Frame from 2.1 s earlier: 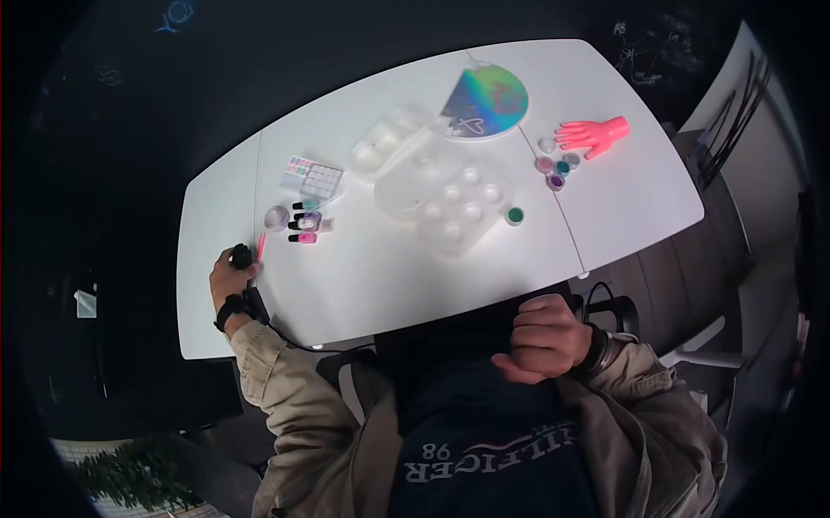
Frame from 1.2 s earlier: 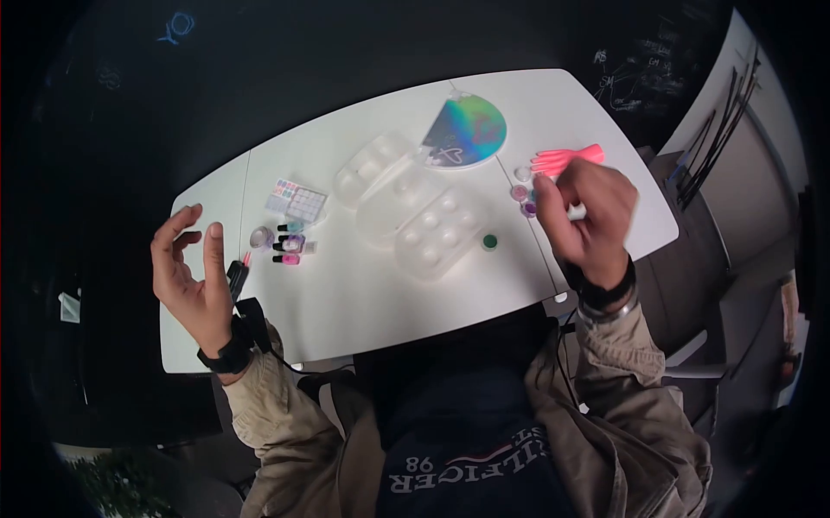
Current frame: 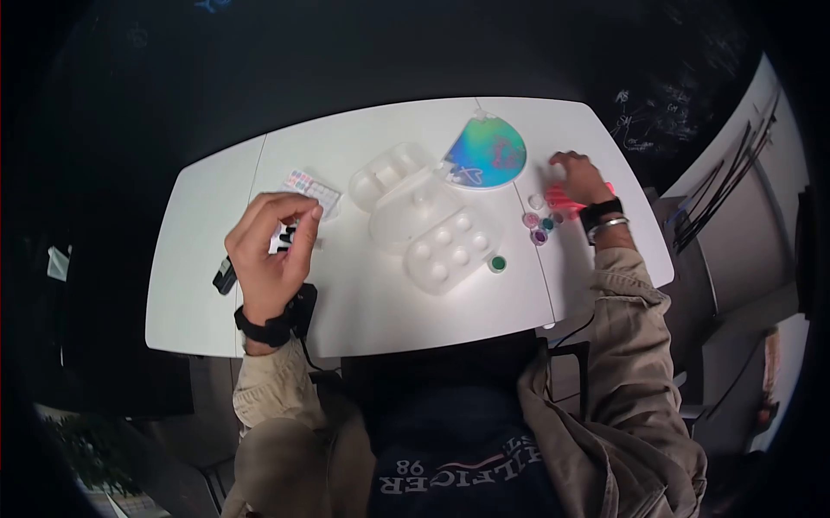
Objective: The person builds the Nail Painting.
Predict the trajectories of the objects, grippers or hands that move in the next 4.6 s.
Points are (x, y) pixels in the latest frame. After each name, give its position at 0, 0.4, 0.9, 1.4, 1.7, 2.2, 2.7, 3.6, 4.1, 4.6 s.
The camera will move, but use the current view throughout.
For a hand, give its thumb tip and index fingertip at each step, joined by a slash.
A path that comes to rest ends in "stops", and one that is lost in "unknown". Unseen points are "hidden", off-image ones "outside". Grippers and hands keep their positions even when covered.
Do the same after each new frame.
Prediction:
pink plastic practice hand: (567, 199) (578, 191) (506, 189) (470, 223) (425, 193) (429, 179) (436, 198) (418, 206) (381, 208) (355, 218)
white compartment tray: (423, 218) (423, 218) (423, 218) (423, 218) (423, 218) (423, 218) (423, 218) (418, 228) (386, 232) (365, 240)
left hand: (316, 209)/(309, 205) (340, 215)/(338, 211) (400, 237)/(393, 200) (429, 263)/(439, 215) (397, 223)/(394, 186) (397, 195)/(395, 184) (417, 225)/(413, 194) (397, 239)/(401, 204) (346, 227)/(362, 202) (273, 215)/(304, 183)
right hand: (563, 183)/(551, 161) (593, 204)/(584, 182) (535, 197)/(519, 169) (489, 239)/(478, 203) (534, 207)/(539, 173) (554, 196)/(556, 180) (555, 198)/(558, 184) (535, 209)/(540, 189) (488, 213)/(491, 190) (478, 197)/(480, 161)

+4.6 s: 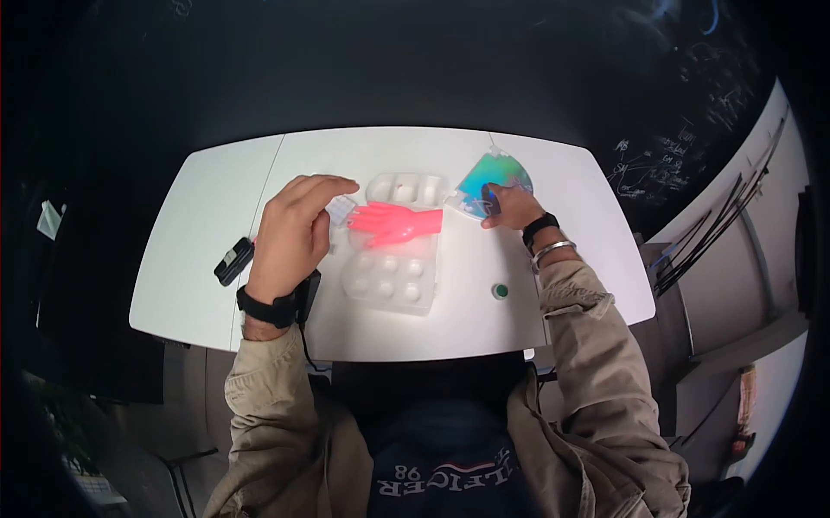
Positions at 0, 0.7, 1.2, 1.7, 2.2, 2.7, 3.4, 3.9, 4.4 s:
holographic semicircular panel: (492, 185) (516, 185) (514, 187) (506, 182) (476, 271) (510, 337) (501, 242) (458, 231) (449, 234)
left hand: (311, 212)/(349, 187) (321, 215)/(348, 199) (339, 216)/(361, 205) (366, 222)/(383, 209) (388, 277)/(437, 238) (461, 308)/(483, 269) (393, 229)/(408, 216) (382, 227)/(391, 217) (388, 231)/(397, 222)
right hand: (482, 226)/(488, 193) (497, 224)/(498, 213) (488, 222)/(486, 213) (548, 167)/(545, 161) (508, 357)/(531, 354) (553, 275)/(558, 255) (525, 259)/(525, 239) (484, 238)/(473, 219) (463, 247)/(452, 226)

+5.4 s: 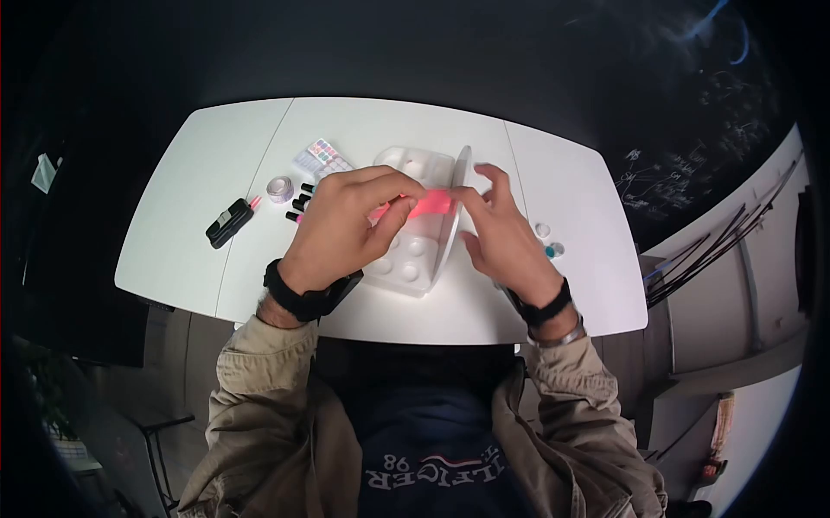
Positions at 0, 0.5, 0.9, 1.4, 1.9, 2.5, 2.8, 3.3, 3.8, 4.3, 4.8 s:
pink plastic practice hand: (421, 203) (421, 218) (441, 264) (441, 267) (446, 276) (440, 278) (440, 276) (423, 236) (434, 242) stops
holographic semicircular panel: (454, 211) (472, 198) (454, 208) (450, 208) (450, 216) (445, 215) (447, 213) (424, 173) (439, 179) stops
white compartment tray: (412, 232) (425, 240) (440, 273) (439, 279) (442, 284) (437, 285) (437, 284) (423, 248) (430, 252) stops
left hand: (405, 204)/(416, 195) (387, 186)/(400, 177) (362, 180)/(363, 163) (398, 195)/(409, 161) (384, 193)/(387, 186) (377, 195)/(383, 187) (370, 195)/(372, 190) (349, 177)/(350, 170) (365, 174)/(362, 160) (369, 155)/(359, 145) (370, 158)/(366, 148)
right hand: (466, 235)/(455, 195) (495, 250)/(507, 203) (524, 240)/(520, 223) (526, 243)/(524, 232) (525, 248)/(519, 230) (525, 247)/(518, 230) (527, 238)/(528, 228) (599, 229)/(607, 216) (558, 263)/(570, 256) (554, 262)/(565, 254) (555, 267)/(557, 257)

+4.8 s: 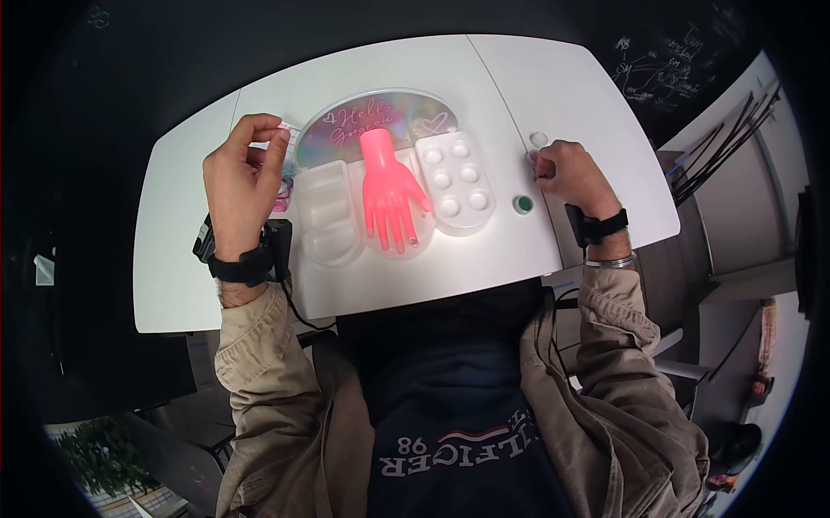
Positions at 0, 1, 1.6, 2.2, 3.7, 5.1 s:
purple glitter pot: (542, 174) (426, 151) stops
green glitter pot: (523, 203) (523, 203) (523, 203) (523, 203) (436, 179) (439, 176)
left hand: (281, 134)/(277, 125) (295, 138)/(288, 127) (292, 138)/(288, 128) (303, 137)/(295, 128) (294, 125)/(290, 125) (281, 126)/(276, 126)
right hand: (543, 181)/(543, 169) (429, 155)/(429, 147) (460, 158)/(457, 142) (542, 176)/(541, 154) (444, 185)/(432, 174) (551, 167)/(534, 136)

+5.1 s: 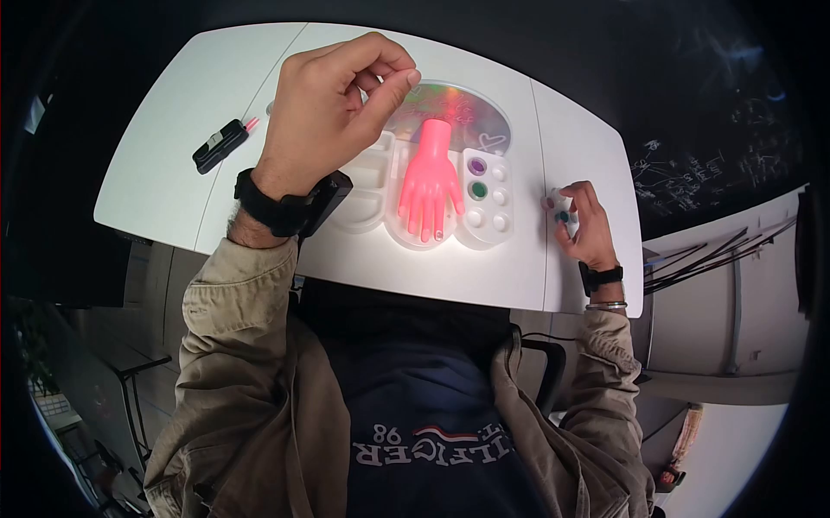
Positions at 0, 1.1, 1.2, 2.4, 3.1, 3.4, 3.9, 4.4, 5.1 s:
teal glitter pot: (563, 216) (524, 196) (511, 194) (504, 195) stops
pink glitter pot: (547, 203) (547, 203) (547, 203) (547, 203) (550, 201) (549, 196) (526, 176) (506, 170) (503, 171)
left hand: (408, 76)/(403, 73) (423, 90)/(419, 85) stops
right hand: (565, 223)/(563, 192) (526, 206)/(524, 184) (514, 202)/(513, 183) (535, 202)/(537, 178) (552, 208)/(550, 194) (550, 202)/(548, 185) (529, 187)/(525, 165) (512, 179)/(504, 150) (540, 186)/(538, 162)

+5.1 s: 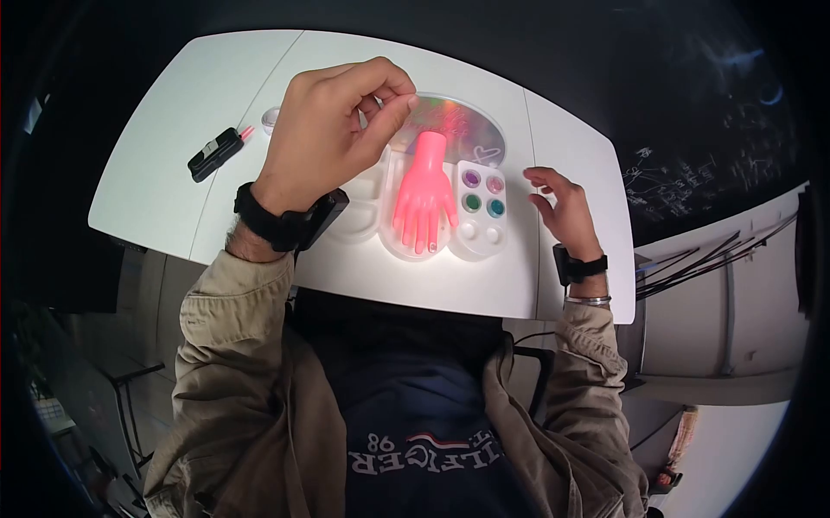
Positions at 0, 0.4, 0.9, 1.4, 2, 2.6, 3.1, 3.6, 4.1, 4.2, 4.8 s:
silver glitter pot: hidden hidden (569, 226) (550, 213) (479, 223) (472, 228) stops
right hand: (532, 197)/(529, 173) (558, 216)/(563, 187) (562, 226)/(570, 202) (546, 219)/(549, 194) (477, 233)/(476, 214) (470, 236)/(470, 228) (534, 206)/(542, 201) (553, 212)/(554, 195) (549, 214)/(549, 202) (549, 214)/(549, 202) (537, 209)/(540, 194)

